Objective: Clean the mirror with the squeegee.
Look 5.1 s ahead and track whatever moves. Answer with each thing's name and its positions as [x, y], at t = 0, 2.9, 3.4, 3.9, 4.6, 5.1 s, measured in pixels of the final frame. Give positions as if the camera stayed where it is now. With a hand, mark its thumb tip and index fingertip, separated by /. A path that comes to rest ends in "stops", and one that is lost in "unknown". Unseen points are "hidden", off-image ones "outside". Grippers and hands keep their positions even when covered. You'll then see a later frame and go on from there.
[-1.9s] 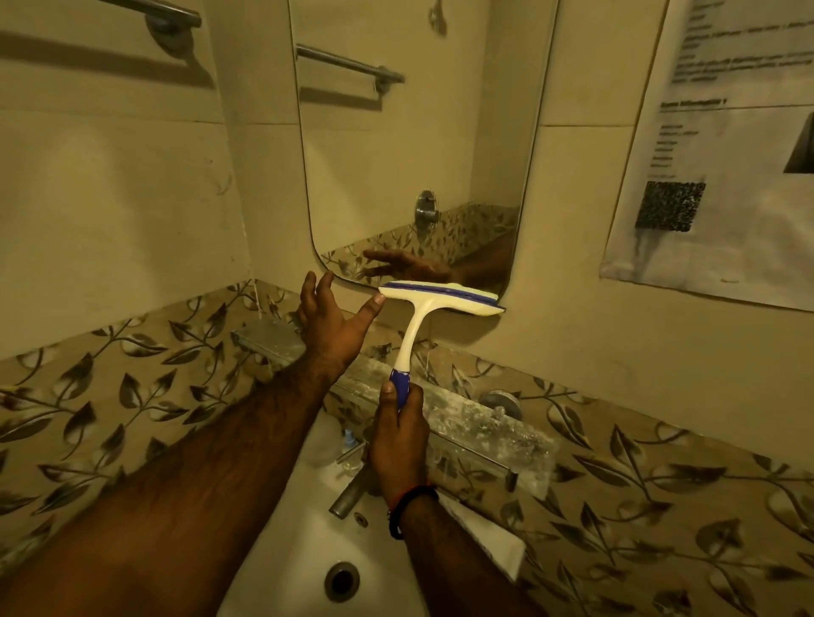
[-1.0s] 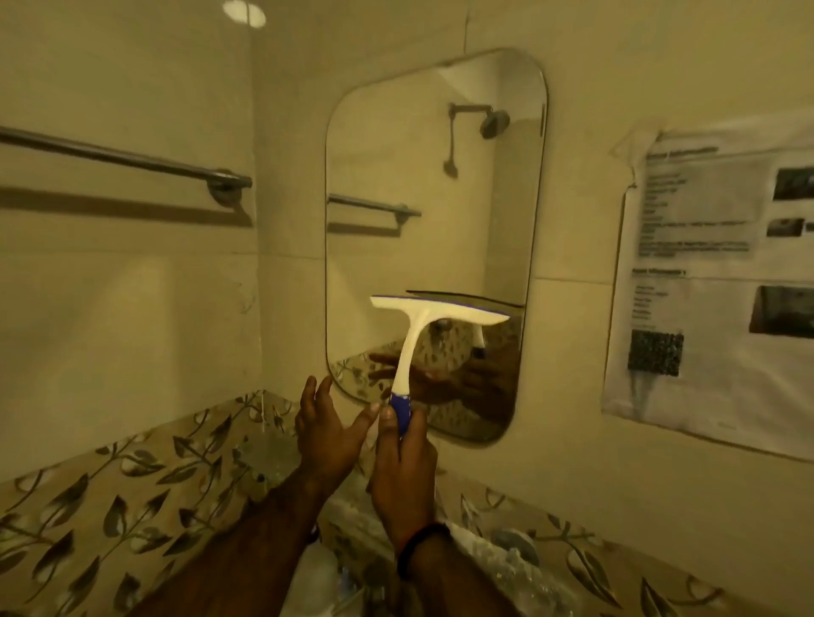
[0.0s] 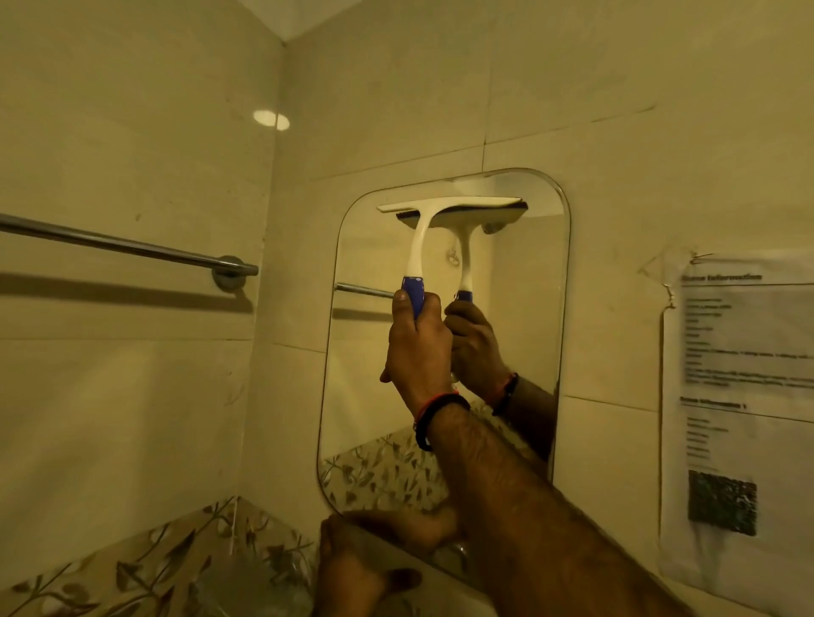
white squeegee with blue handle: [417, 246] [376, 476] [372, 522] [370, 563] [366, 606] [365, 532]
right hand: [402, 291]/[406, 299] [347, 539]/[344, 539] [346, 587]/[344, 587] outside outside [333, 613]/[333, 594]

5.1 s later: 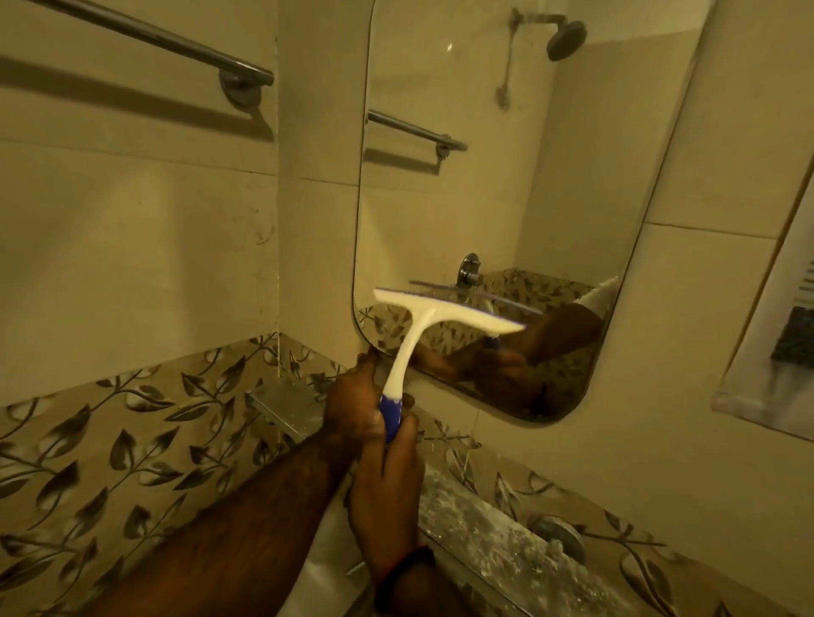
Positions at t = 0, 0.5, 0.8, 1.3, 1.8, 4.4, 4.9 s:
white squeegee with blue handle: [403, 356] [400, 82] [379, 35] [378, 36] [386, 26] [364, 354] [365, 372]
left hand: [392, 385]/[379, 375] [411, 374]/[393, 369] [421, 379]/[399, 362] [422, 378]/[397, 367] [423, 385]/[399, 360] unknown
right hand: [374, 416]/[373, 404] [382, 141]/[387, 156] [367, 94]/[377, 111] [367, 91]/[377, 107] [375, 83]/[384, 99] [353, 402]/[357, 400] [354, 416]/[364, 410]

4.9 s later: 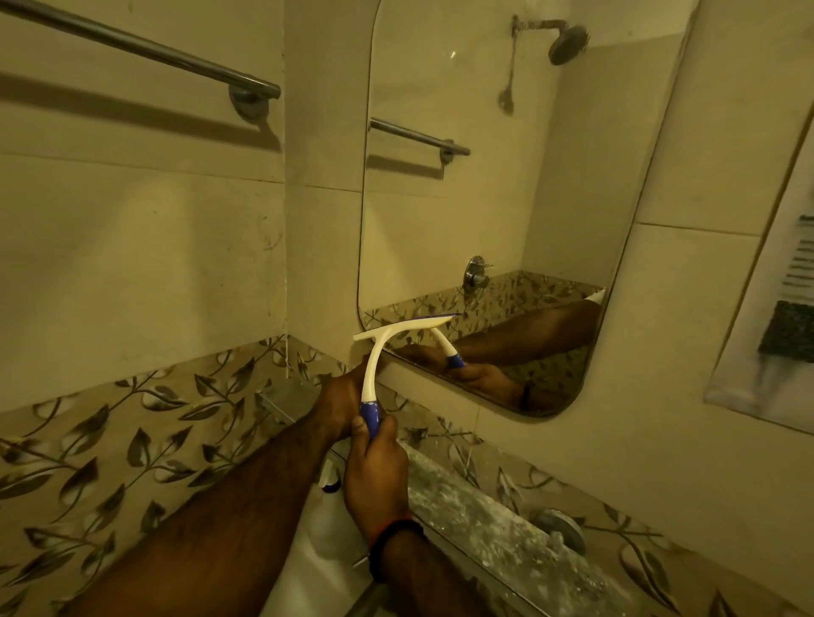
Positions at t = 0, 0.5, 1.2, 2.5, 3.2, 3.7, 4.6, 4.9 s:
white squeegee with blue handle: [370, 371] [384, 387] [410, 404] [476, 445] [501, 472] [507, 485] [579, 559] [685, 598]
right hand: [360, 414]/[369, 408] [374, 433]/[386, 430] [408, 458]/[421, 452] [478, 510]/[489, 505] [499, 540]/[509, 530] [487, 544]/[493, 538] outside outside

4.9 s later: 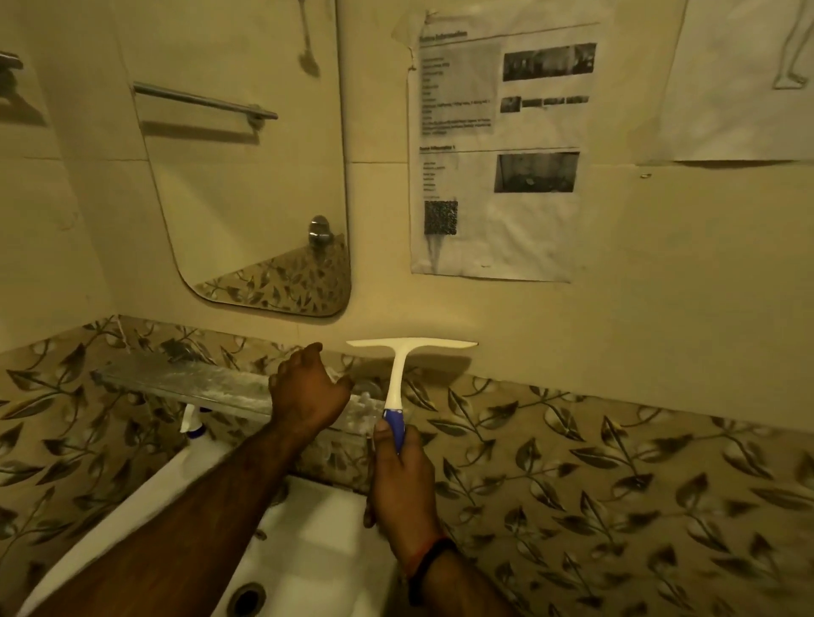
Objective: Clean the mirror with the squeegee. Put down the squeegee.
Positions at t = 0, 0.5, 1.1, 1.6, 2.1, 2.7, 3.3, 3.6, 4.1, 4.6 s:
white squeegee with blue handle: [397, 379] [558, 427] [667, 497] [661, 557] outside outside outside outside outside outside
left hand: [355, 373]/[317, 345] [510, 426]/[461, 380] [609, 510]/[544, 435] [587, 567]/[528, 488] outside/[507, 573] outside outside outside outside outside/[510, 589]
right hand: [377, 419]/[378, 425] [543, 469]/[532, 481] [659, 534]/[643, 555] [648, 588]/[639, 613] outside outside outside outside outside outside

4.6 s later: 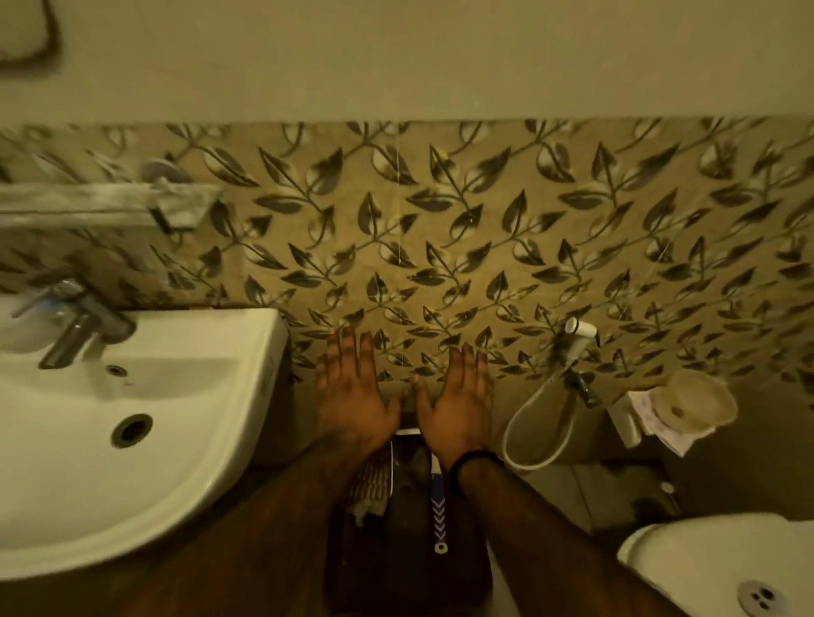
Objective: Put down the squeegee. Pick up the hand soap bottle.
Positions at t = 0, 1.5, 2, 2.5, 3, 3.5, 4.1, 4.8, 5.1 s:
white spray bottle with blue collar: [15, 323] [15, 323] [15, 323] [15, 323] [15, 323] [4, 301] outside [33, 399] [97, 353]
small clear hand soap bottle: hidden hidden [34, 306] [34, 306] hidden hidden outside [103, 378] [147, 351]
left hand: [404, 383]/[361, 330] outside outside outside outside outside outside [17, 376]/[3, 353] [84, 334]/[66, 316]
right hand: [420, 375]/[458, 348] [20, 273]/[102, 196] outside/[9, 254] outside [7, 299]/[22, 286] [11, 296]/[26, 292] outside [102, 354]/[108, 352] [149, 326]/[154, 323]

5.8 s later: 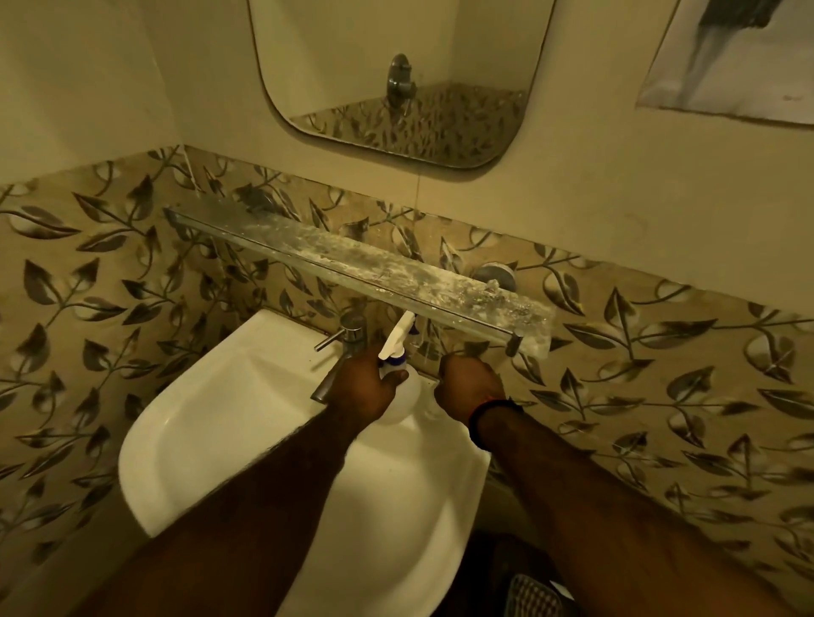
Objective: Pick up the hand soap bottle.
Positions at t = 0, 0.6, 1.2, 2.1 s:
left hand: [407, 373]/[389, 353] [409, 374]/[390, 349] [420, 403]/[389, 358] [411, 404]/[380, 358]
right hand: [444, 382]/[444, 379] [438, 381]/[436, 375] [431, 399]/[437, 374] [433, 414]/[445, 378]

